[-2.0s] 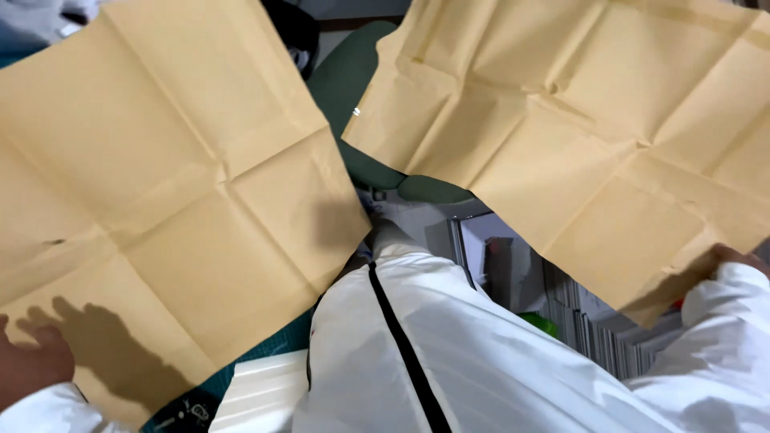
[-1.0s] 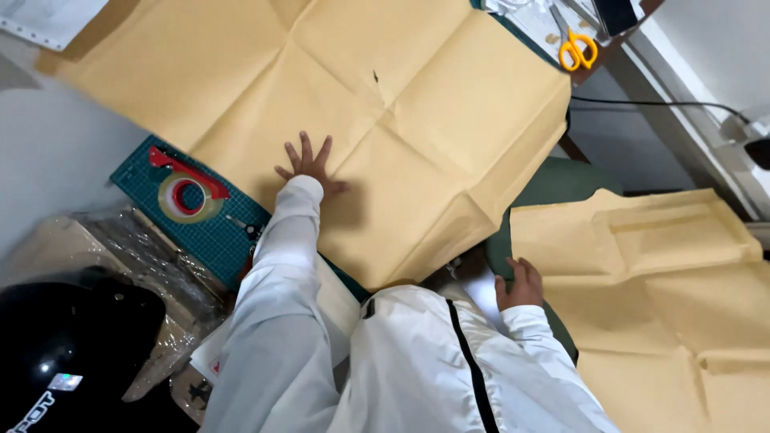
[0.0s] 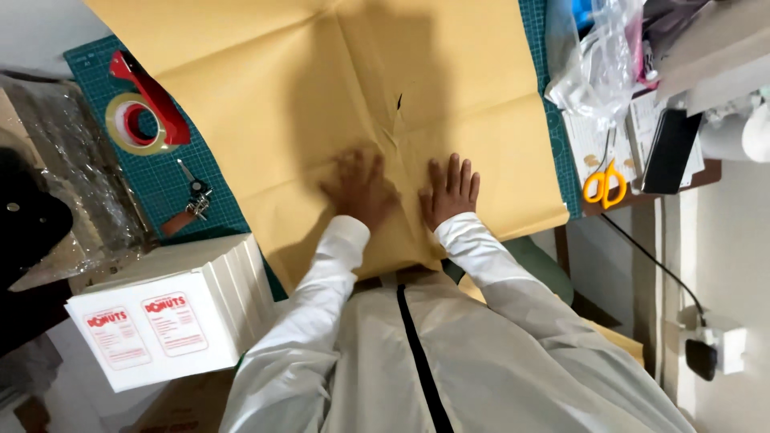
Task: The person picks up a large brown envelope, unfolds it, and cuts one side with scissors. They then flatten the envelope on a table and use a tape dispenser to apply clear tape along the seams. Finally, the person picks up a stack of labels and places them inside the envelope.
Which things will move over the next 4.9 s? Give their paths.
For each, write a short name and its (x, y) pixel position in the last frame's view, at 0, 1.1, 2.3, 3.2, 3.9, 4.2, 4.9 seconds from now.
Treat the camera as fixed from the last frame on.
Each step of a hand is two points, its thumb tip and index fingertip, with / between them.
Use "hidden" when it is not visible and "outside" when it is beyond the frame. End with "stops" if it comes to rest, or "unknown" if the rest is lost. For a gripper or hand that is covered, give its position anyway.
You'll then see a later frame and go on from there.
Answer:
large brown paper sheet: (361, 84) (334, 134) (335, 126) stops
red tape dispenser: (150, 108) (150, 108) (137, 98) (433, 259) (421, 331) (429, 315) (424, 365)
roll of clear tape: (140, 124) (140, 124) (129, 119) (359, 251) (350, 347) (331, 376) (376, 416)
left hand: (392, 194)/(382, 154) (389, 260)/(379, 216) (177, 111)/(163, 119) (351, 339)/(329, 320) (350, 353)/(346, 335) outside/(324, 397) outside/(371, 419)
right hand: (421, 194)/(433, 161) (414, 278)/(404, 262) (459, 210)/(460, 199) (393, 271)/(410, 221) (388, 315)/(404, 267) (389, 327)/(397, 265) (421, 405)/(379, 345)

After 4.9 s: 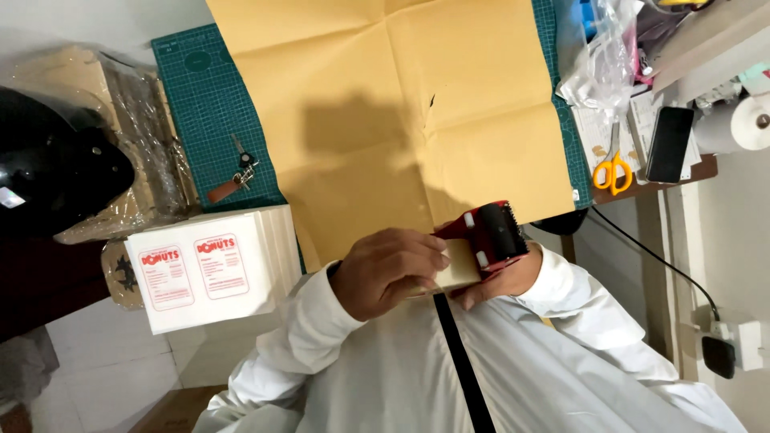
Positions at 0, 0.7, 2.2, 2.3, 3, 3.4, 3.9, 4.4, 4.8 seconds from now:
red tape dispenser: (484, 238) (453, 177) (440, 193) (437, 193) (445, 188) (435, 180) (445, 167) (449, 140) (437, 125)
roll of clear tape: (448, 265) (400, 297) hidden (412, 167) hidden hidden hidden hidden hidden
left hand: (438, 285)/(439, 277) (336, 273)/(349, 282) (362, 163)/(365, 170) (379, 158)/(381, 164) (342, 126)/(349, 131) (440, 180)/(443, 183) (404, 136)/(391, 140) (442, 52)/(443, 58) (451, 61)/(452, 66)
right hand: (470, 305)/(438, 238) (445, 235)/(453, 192) (443, 219)/(456, 188) (443, 218)/(451, 191) (459, 211)/(455, 184) (442, 212)/(446, 173) (450, 204)/(456, 162) (429, 176)/(456, 148) (408, 155)/(443, 143)

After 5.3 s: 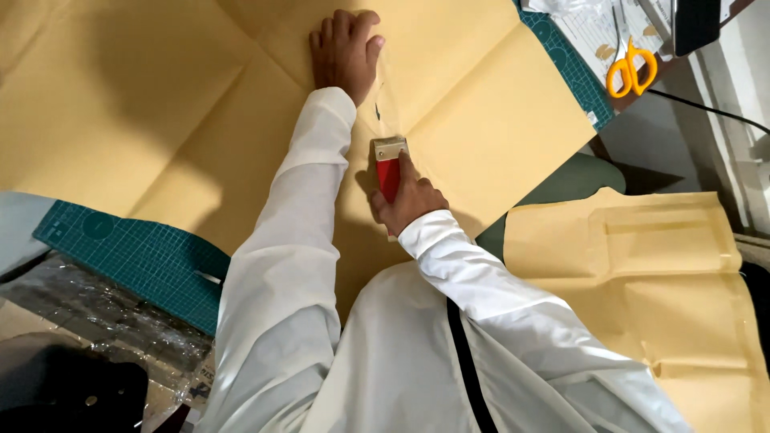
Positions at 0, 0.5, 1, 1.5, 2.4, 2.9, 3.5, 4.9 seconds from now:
red tape dispenser: (389, 171) (380, 168) (377, 167) (372, 216) (391, 148) (415, 160) (384, 217) (476, 310)
roll of clear tape: hidden hidden hidden hidden (441, 148) (462, 169) (439, 227) hidden
left hand: (378, 41)/(373, 25) (378, 69)/(401, 44) (398, 110)/(398, 56) (398, 109)/(398, 54) (391, 142)/(401, 108) (408, 146)/(412, 115) (401, 154)/(411, 116) (430, 219)/(434, 201)
right hand: (375, 195)/(404, 153) (375, 188)/(396, 155) (375, 187)/(402, 146) (383, 229)/(398, 201) (407, 139)/(408, 149) (433, 139)/(442, 155) (416, 195)/(415, 197) (511, 261)/(472, 247)

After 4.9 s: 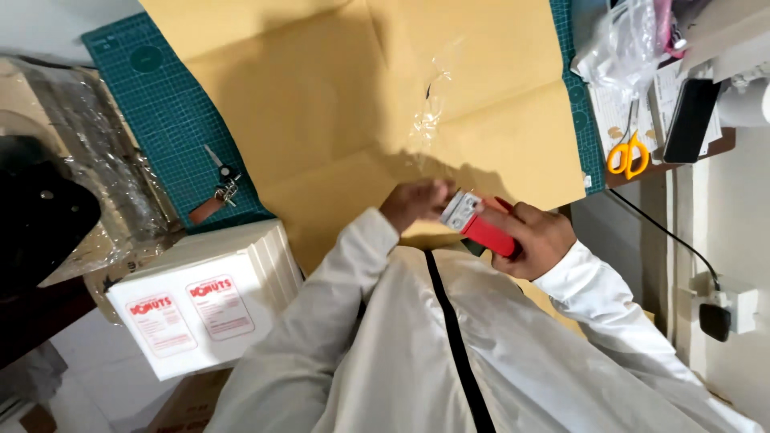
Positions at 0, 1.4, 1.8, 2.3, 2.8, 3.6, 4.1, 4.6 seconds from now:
red tape dispenser: (481, 225) (549, 141) (569, 116) (538, 95) stops
short strip of clear tape: hidden (478, 219) (465, 165) (437, 115) (429, 97) (427, 95) (424, 95) (431, 90)
left hand: (446, 186)/(451, 182) (456, 209)/(445, 210) (456, 157)/(448, 157) (413, 116)/(407, 115) (424, 127)/(410, 129) (426, 121)/(403, 133) (426, 118)/(403, 135) (431, 124)/(437, 105)
right hand: (500, 244)/(478, 211) (520, 177)/(534, 135) (521, 152)/(539, 121) (451, 121)/(458, 110) (437, 78)/(431, 62) (431, 81)/(429, 58) (432, 82)/(428, 58) (441, 73)/(440, 76)

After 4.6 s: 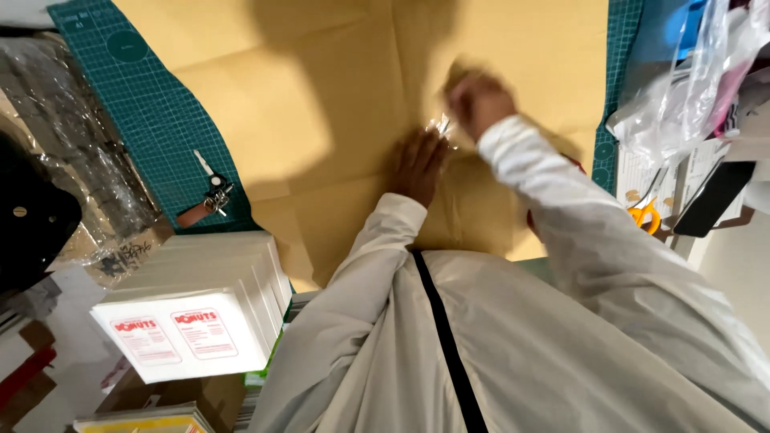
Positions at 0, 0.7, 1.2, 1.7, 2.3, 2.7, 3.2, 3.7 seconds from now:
large brown paper sheet: (391, 90) (391, 90) (385, 107) (403, 103) stops
red tape dispenser: (533, 220) (557, 189) (565, 203) (601, 262) (648, 246) (682, 207) (663, 193) (614, 258)
roll of clear tape: hidden (589, 226) (590, 230) (626, 247) (672, 269) (696, 235) (681, 217) (625, 278)
left hand: (436, 160)/(445, 141) (333, 216)/(304, 192) (273, 165)/(242, 151) (338, 161)/(331, 140) (403, 196)/(403, 171) (399, 213)/(392, 183) (400, 204)/(394, 175) (347, 321)/(342, 309)
right hand: (457, 102)/(455, 106) (537, 183)/(560, 180) (550, 216)/(568, 203) (592, 268)/(602, 267) (620, 257)/(624, 255) (635, 216)/(637, 214) (616, 203)/(630, 194) (463, 233)/(464, 223)

